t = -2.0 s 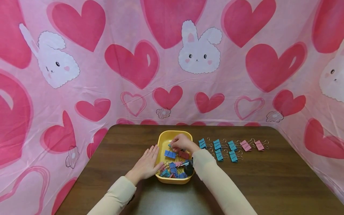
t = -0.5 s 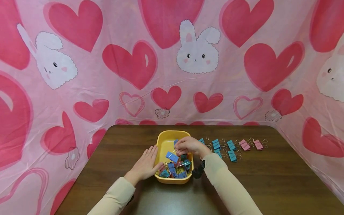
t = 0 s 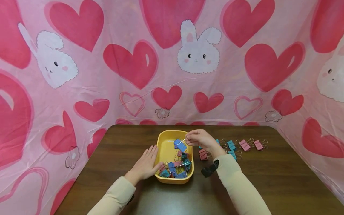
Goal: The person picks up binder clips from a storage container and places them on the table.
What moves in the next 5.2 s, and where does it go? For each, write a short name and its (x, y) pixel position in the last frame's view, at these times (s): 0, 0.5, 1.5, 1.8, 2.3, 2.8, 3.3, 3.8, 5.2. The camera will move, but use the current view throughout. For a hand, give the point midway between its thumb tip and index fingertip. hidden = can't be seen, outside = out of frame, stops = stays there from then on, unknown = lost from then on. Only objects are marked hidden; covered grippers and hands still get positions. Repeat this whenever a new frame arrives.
blue binder clip: (181, 146) (204, 133) (242, 139) (247, 146) (247, 154) stops
right hand: (186, 138) (213, 128) (255, 137) (259, 143) (257, 151) (254, 152) (258, 149) (248, 131) (181, 134)

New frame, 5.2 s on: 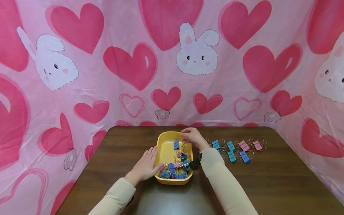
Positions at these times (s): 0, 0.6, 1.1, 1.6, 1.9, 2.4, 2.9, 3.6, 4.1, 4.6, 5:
blue binder clip: (176, 145) (176, 145) (177, 147) (177, 142) (183, 139) (196, 133) (212, 131) (240, 131) (254, 140) (258, 152) (258, 156)
right hand: (181, 135) (178, 141) (176, 142) (180, 136) (187, 132) (202, 127) (219, 125) (250, 125) (265, 135) (266, 147) (266, 153)

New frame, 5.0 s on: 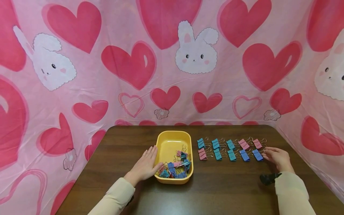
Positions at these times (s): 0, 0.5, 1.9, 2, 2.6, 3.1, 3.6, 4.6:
right hand: (266, 151) (271, 150) (209, 131) (205, 134) (189, 154) (182, 163) (177, 168) (178, 164)

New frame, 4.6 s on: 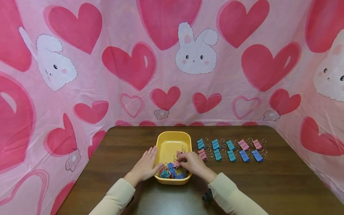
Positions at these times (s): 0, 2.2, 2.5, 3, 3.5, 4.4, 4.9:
teal binder clip: hidden (259, 139) (267, 141) (273, 151) (270, 156) stops
right hand: (178, 165) (271, 135) (281, 138) (286, 150) (282, 156) (285, 155) (283, 142)

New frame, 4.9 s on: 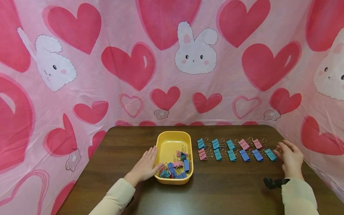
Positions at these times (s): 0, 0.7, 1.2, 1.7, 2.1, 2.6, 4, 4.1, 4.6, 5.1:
pink binder clip: (178, 164) (178, 164) (178, 164) (178, 164) (178, 164) (178, 164) (176, 153) (177, 153) (188, 152) (201, 157)
right hand: (284, 142) (241, 125) (211, 129) (190, 140) (178, 151) (174, 157) (181, 147) (182, 147) (197, 147) (210, 153)

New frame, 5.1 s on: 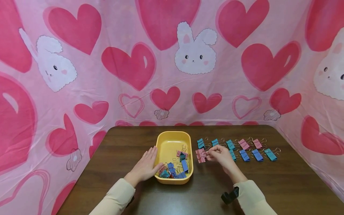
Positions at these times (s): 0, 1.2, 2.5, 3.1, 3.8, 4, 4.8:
pink binder clip: (200, 156) (205, 167) (206, 167) (206, 167) hidden hidden hidden
right hand: (210, 153) (214, 165) (212, 146) (194, 143) (177, 150) (176, 151) (176, 157)

